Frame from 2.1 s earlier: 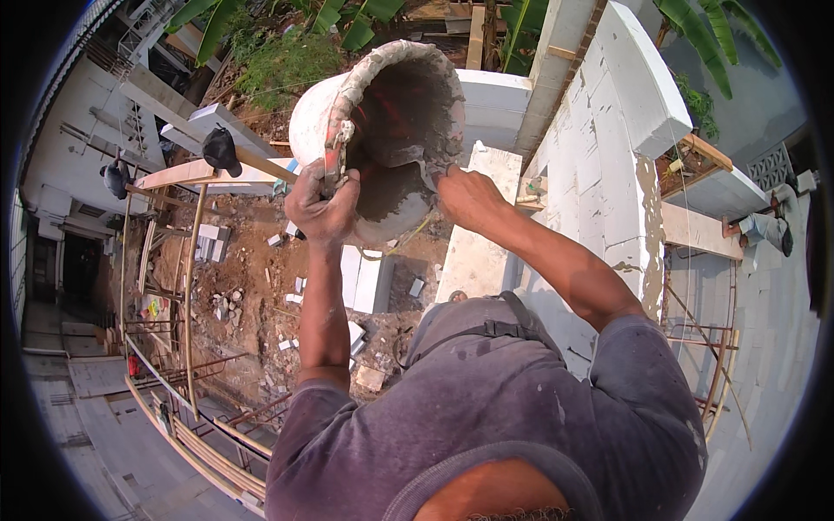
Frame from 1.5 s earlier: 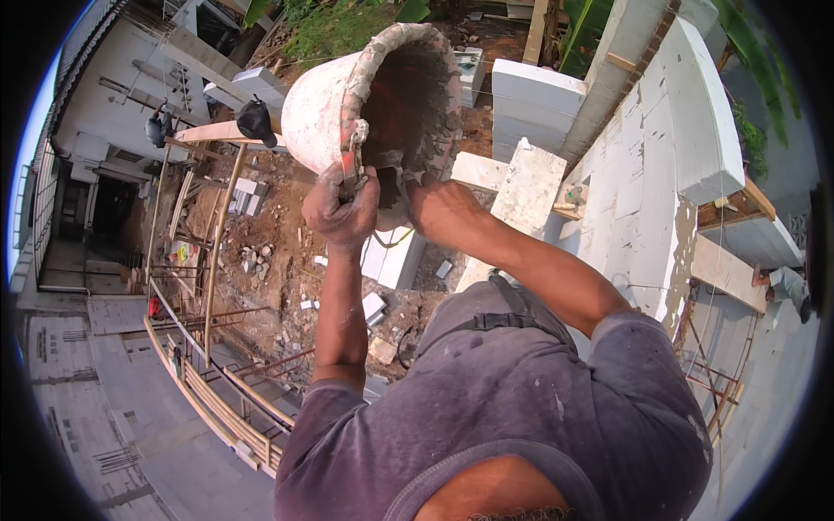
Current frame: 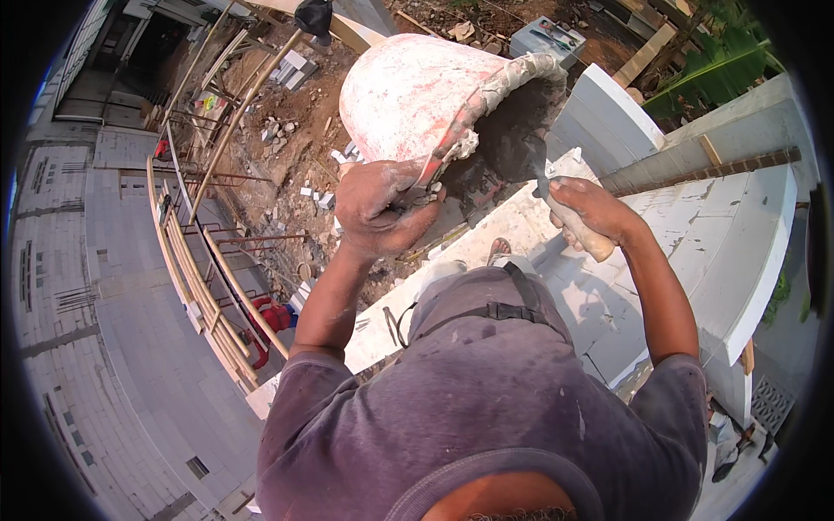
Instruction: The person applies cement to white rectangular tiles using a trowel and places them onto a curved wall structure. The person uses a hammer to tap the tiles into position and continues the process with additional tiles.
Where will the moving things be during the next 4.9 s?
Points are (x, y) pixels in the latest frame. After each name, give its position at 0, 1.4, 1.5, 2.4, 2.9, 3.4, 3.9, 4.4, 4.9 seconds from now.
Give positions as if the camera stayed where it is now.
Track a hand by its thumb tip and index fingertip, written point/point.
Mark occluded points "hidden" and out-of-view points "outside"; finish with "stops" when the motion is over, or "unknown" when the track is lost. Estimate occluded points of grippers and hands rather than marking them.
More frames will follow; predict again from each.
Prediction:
mortar bucket: (450, 124) (393, 198) (376, 209) (415, 248) stops
trowel: (547, 193) (449, 163) (460, 150) (526, 96) (575, 82) (562, 97) (508, 60) (500, 63) (521, 73)
white rectangular block: (458, 97) (458, 97) (458, 97) (458, 97) (458, 97) (458, 97) (466, 102) (463, 103) (485, 117)
left hand: (433, 193)/(425, 166) (363, 209)/(353, 204) (348, 218)/(338, 216) (406, 220)/(400, 228) (468, 137)/(459, 140) (443, 117)/(445, 134) (412, 124)/(409, 135) (404, 134)/(403, 143) (413, 153)/(415, 162)
right hand: (550, 185)/(545, 204) (484, 183)/(468, 203) (498, 174)/(482, 192) (562, 111)/(538, 128) (596, 104)/(586, 108) (575, 108)/(568, 111) (516, 72)/(513, 72) (506, 71)/(504, 76) (526, 88)/(525, 86)

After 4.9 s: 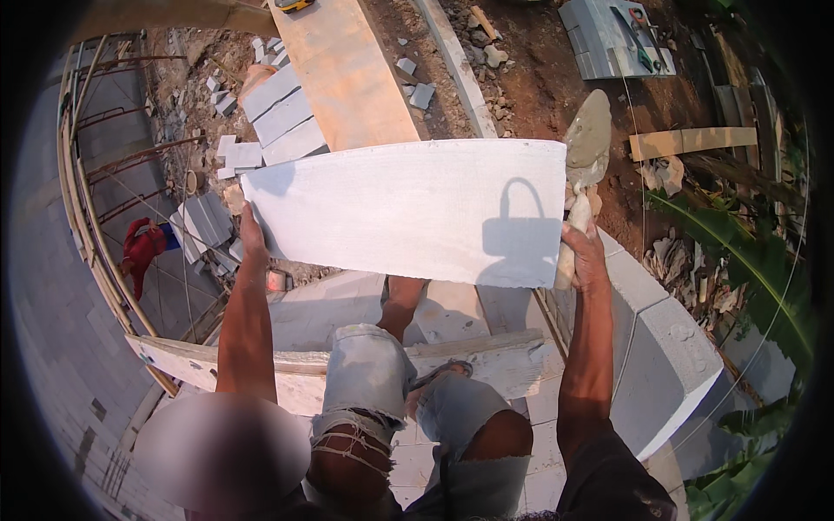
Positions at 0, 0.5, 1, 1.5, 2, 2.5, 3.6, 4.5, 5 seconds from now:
trowel: (585, 163) (601, 345) (606, 421) (591, 465) outside outside outside outside hidden
white rectangular block: (407, 211) (415, 300) (459, 310) (459, 355) (468, 306) (435, 269) (406, 160) (378, 158) (369, 178)
left hand: (244, 202)/(255, 201) (249, 169)/(254, 171) (348, 121)/(350, 127) (382, 391)/(425, 369) (360, 357)/(439, 332) (322, 343)/(427, 308) (260, 288)/(381, 258) (227, 278)/(351, 259) (237, 275)/(349, 252)
right hand: (561, 226)/(564, 200) (533, 403)/(550, 370) (527, 450)/(544, 421) (498, 497)/(527, 467) outside outside outside unknown

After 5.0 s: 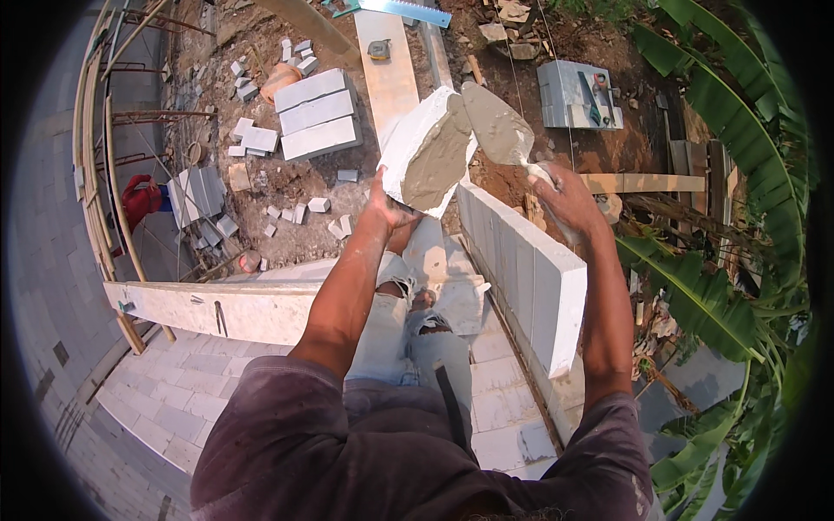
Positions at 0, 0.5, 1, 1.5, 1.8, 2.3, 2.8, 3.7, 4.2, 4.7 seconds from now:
trowel: (506, 137) (500, 188) (463, 190) (487, 283) (461, 312) hidden hidden hidden hidden hidden
white rectangular block: (426, 150) (430, 144) (432, 126) (394, 141) (376, 161) (395, 195) (414, 215) (514, 429) (446, 498) (330, 508)
left hand: (381, 165)/(419, 167) (383, 161)/(420, 160) (388, 149)/(424, 148) (369, 170)/(398, 174) (362, 192)/(387, 197) (384, 203)/(403, 210) (382, 214)/(395, 213) (427, 397)/(446, 358) (355, 480)/(391, 436) (210, 459)/(241, 432)
right hand: (532, 182)/(537, 179) (520, 230)/(514, 221) (462, 222)/(475, 206) (469, 302)/(474, 300) (441, 322)/(443, 327) (456, 262)/(465, 259) (436, 139)/(420, 132) (531, 426)/(527, 401) (495, 518)/(509, 492) outside/(366, 506)

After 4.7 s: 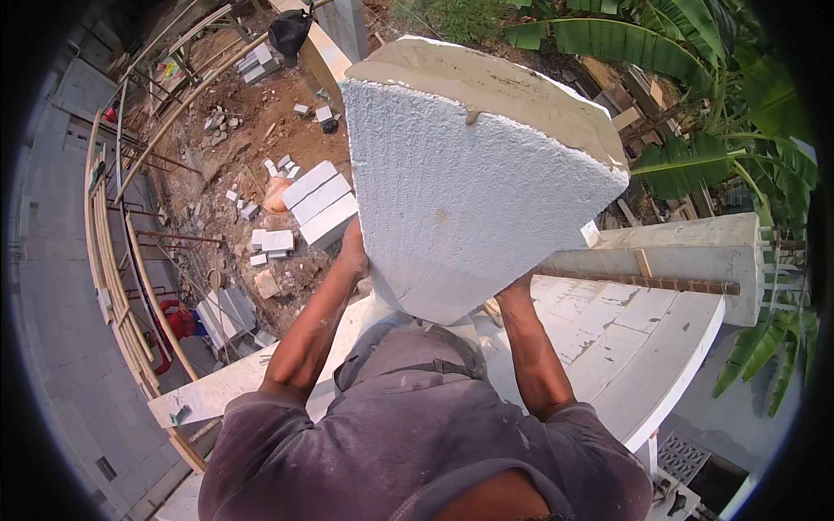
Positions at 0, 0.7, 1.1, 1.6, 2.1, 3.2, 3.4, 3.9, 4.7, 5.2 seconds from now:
white rectangular block: (469, 176) (474, 232) (623, 311) outside outside (510, 485) (515, 478) (536, 474) (488, 489) (489, 484)
left hand: (368, 208)/(388, 202) (420, 209)/(446, 221) (592, 292)/(598, 298) (630, 516)/(632, 501) (541, 518)/(538, 502) (509, 480)/(496, 454) (511, 475)/(500, 450) (529, 475)/(526, 456) (602, 462)/(614, 456) (606, 461)/(618, 456)
right hand: (521, 235)/(499, 224) (480, 356)/(569, 315) (573, 460)/(657, 464) outside outside (491, 520)/(538, 516) (490, 518)/(538, 514) (500, 517)/outside outside outside

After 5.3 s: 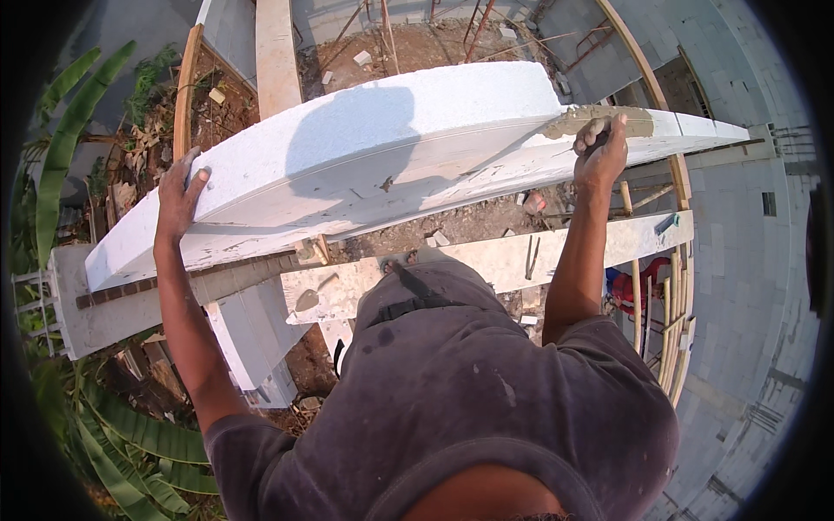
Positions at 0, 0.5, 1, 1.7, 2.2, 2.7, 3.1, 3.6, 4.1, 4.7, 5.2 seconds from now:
left hand: (206, 171)/(193, 151) (213, 168)/(200, 149) (211, 168)/(195, 150) (197, 169)/(185, 154) (318, 313)/(326, 324) (400, 285)/(394, 296) (383, 257)/(373, 269) (466, 219)/(448, 223) (536, 213)/(516, 214) (592, 206)/(576, 210) (661, 196)/(652, 196)
right hand: (624, 112)/(596, 126) (550, 16)/(538, 31) outside (286, 77)/(289, 105) (535, 281)/(537, 282) (508, 268)/(503, 262) (518, 281)/(517, 279) (546, 306)/(535, 306) (576, 334)/(571, 325) (629, 317)/(622, 318) (632, 301)/(629, 300)

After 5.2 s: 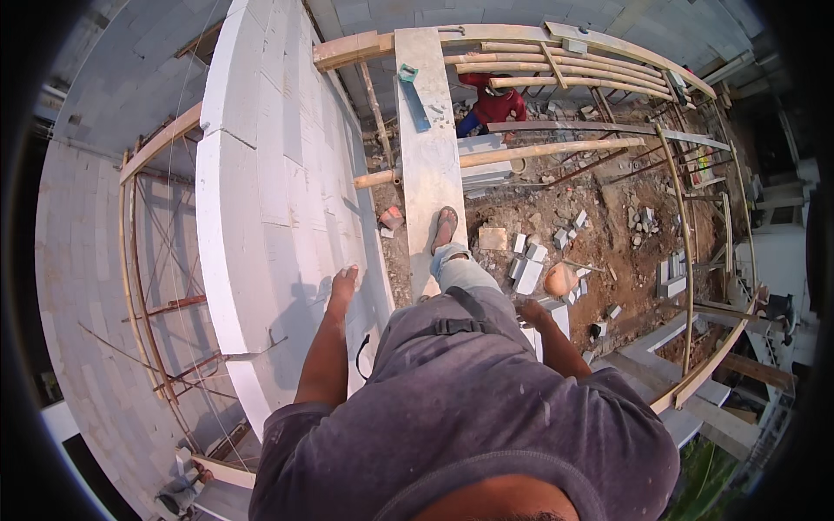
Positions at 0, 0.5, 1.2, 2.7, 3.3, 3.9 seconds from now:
left hand: (353, 268)/(356, 274) (362, 215)/(364, 226) (352, 94)/(353, 104) outside outside outside
right hand: (510, 312)/(509, 308) (504, 150)/(505, 148) (512, 129)/(512, 130) (450, 16)/(453, 23) (447, 10)/(446, 16) (412, 32)/(410, 37)

